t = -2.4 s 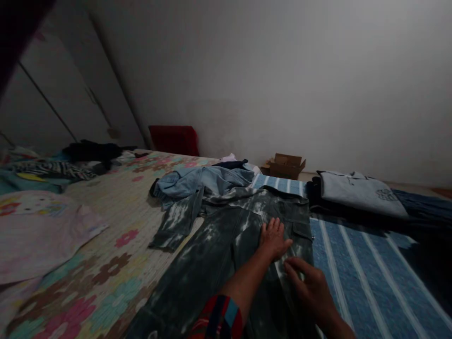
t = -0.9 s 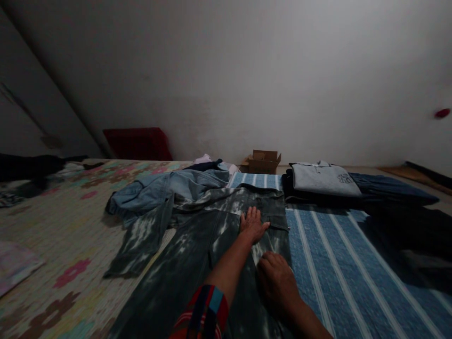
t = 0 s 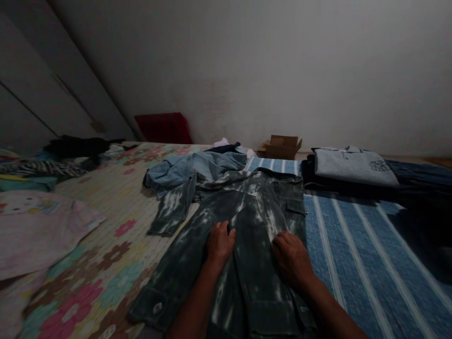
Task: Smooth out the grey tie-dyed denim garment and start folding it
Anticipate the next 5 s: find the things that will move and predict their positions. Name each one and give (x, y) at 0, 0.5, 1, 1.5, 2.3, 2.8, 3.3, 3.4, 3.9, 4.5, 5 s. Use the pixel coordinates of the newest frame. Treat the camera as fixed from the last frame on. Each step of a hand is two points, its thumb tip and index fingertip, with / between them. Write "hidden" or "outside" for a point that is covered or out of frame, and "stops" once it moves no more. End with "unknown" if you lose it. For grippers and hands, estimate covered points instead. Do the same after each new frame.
right hand: (276, 244)/(274, 248) (277, 244)/(275, 248) (272, 276)/(271, 272) (280, 334)/(261, 299) (266, 327)/(258, 307) (266, 326)/(259, 309) (267, 314)/(261, 296) (267, 314)/(261, 295) (263, 316)/(259, 296) (257, 320)/(257, 299) (259, 337)/(255, 299)

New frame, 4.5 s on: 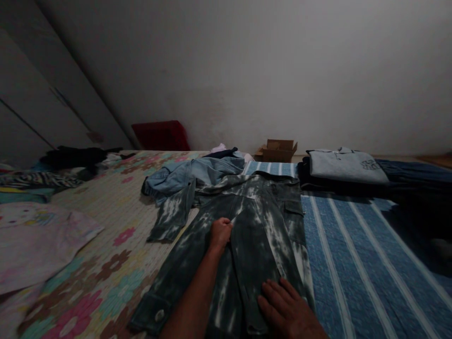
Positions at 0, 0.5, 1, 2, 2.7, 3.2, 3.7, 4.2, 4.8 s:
grey tie-dyed denim garment: (243, 242) (246, 243) (244, 243) (244, 249) (244, 249) (243, 242) (241, 239) (243, 231) (242, 227)
left hand: (231, 225)/(232, 222) (235, 227)/(234, 220) (259, 241)/(248, 225) unknown
right hand: (261, 322)/(259, 301) outside/(257, 302) outside/(260, 301) outside/(241, 327) (258, 261)/(254, 244) (255, 261)/(258, 239) (245, 221)/(250, 207) stops

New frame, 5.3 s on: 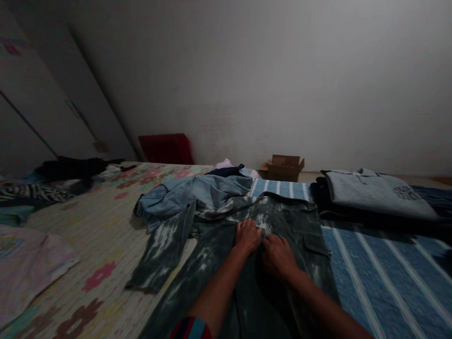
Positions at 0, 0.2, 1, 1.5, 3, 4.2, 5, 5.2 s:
left hand: (260, 229)/(256, 224) (252, 228)/(255, 225) (244, 214)/(249, 209) (249, 216)/(251, 212) (248, 242)/(244, 229) (229, 223)/(235, 217) (238, 204)/(235, 200) (237, 205)/(236, 201)
right hand: (263, 249)/(261, 244) (257, 224)/(255, 225) (251, 227)/(250, 219) (251, 227)/(250, 220) (254, 228)/(257, 224) (238, 235)/(235, 226) stops

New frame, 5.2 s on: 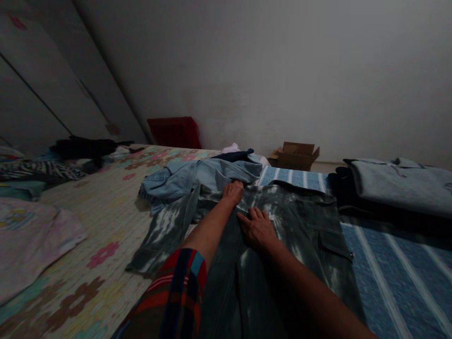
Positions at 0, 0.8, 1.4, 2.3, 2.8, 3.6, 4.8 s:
left hand: (242, 193)/(241, 188) (243, 207)/(247, 201) (254, 209)/(257, 202) (252, 221)/(254, 209) unknown
right hand: (242, 223)/(237, 214) (243, 222)/(243, 218) (257, 216)/(250, 213) (255, 211)/(251, 212) (257, 213)/(262, 210) (260, 213)/(264, 206) (259, 208)/(263, 203)

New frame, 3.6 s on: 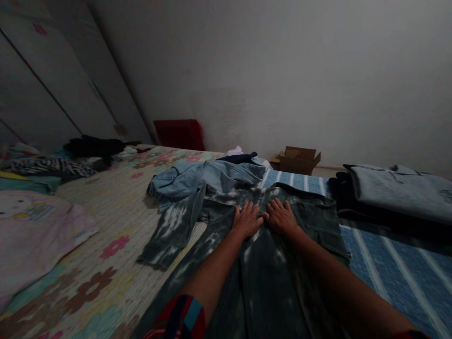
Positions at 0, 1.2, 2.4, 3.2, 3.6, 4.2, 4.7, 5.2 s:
grey tie-dyed denim garment: (257, 256) (255, 253) (255, 253) (256, 253) (254, 250) (254, 247) stops
right hand: (263, 213)/(267, 206) (262, 208)/(265, 204) (260, 214)/(263, 209) (260, 213)/(263, 210) (260, 213)/(263, 208) (259, 210)/(263, 208) (256, 204)/(261, 193) (256, 204)/(260, 194)

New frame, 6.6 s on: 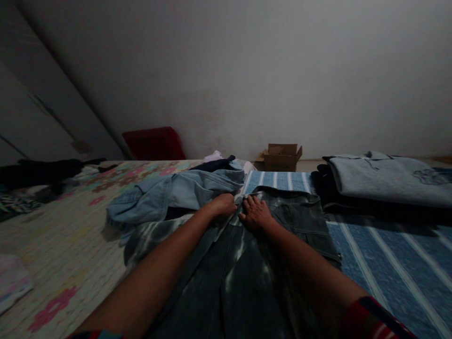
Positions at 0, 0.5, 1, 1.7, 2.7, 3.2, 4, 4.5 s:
grey tie-dyed denim garment: (240, 264) (240, 264) (240, 266) (241, 263) (242, 263) (241, 264) (244, 273) (246, 273)
left hand: (234, 208)/(232, 213) (227, 202)/(226, 204) unknown
right hand: (239, 214)/(244, 201) (239, 214)/(243, 203) (239, 214)/(243, 203) (239, 213)/(243, 201) (239, 212)/(244, 200) (239, 212)/(243, 201) (242, 214)/(243, 204) (248, 212)/(244, 204)

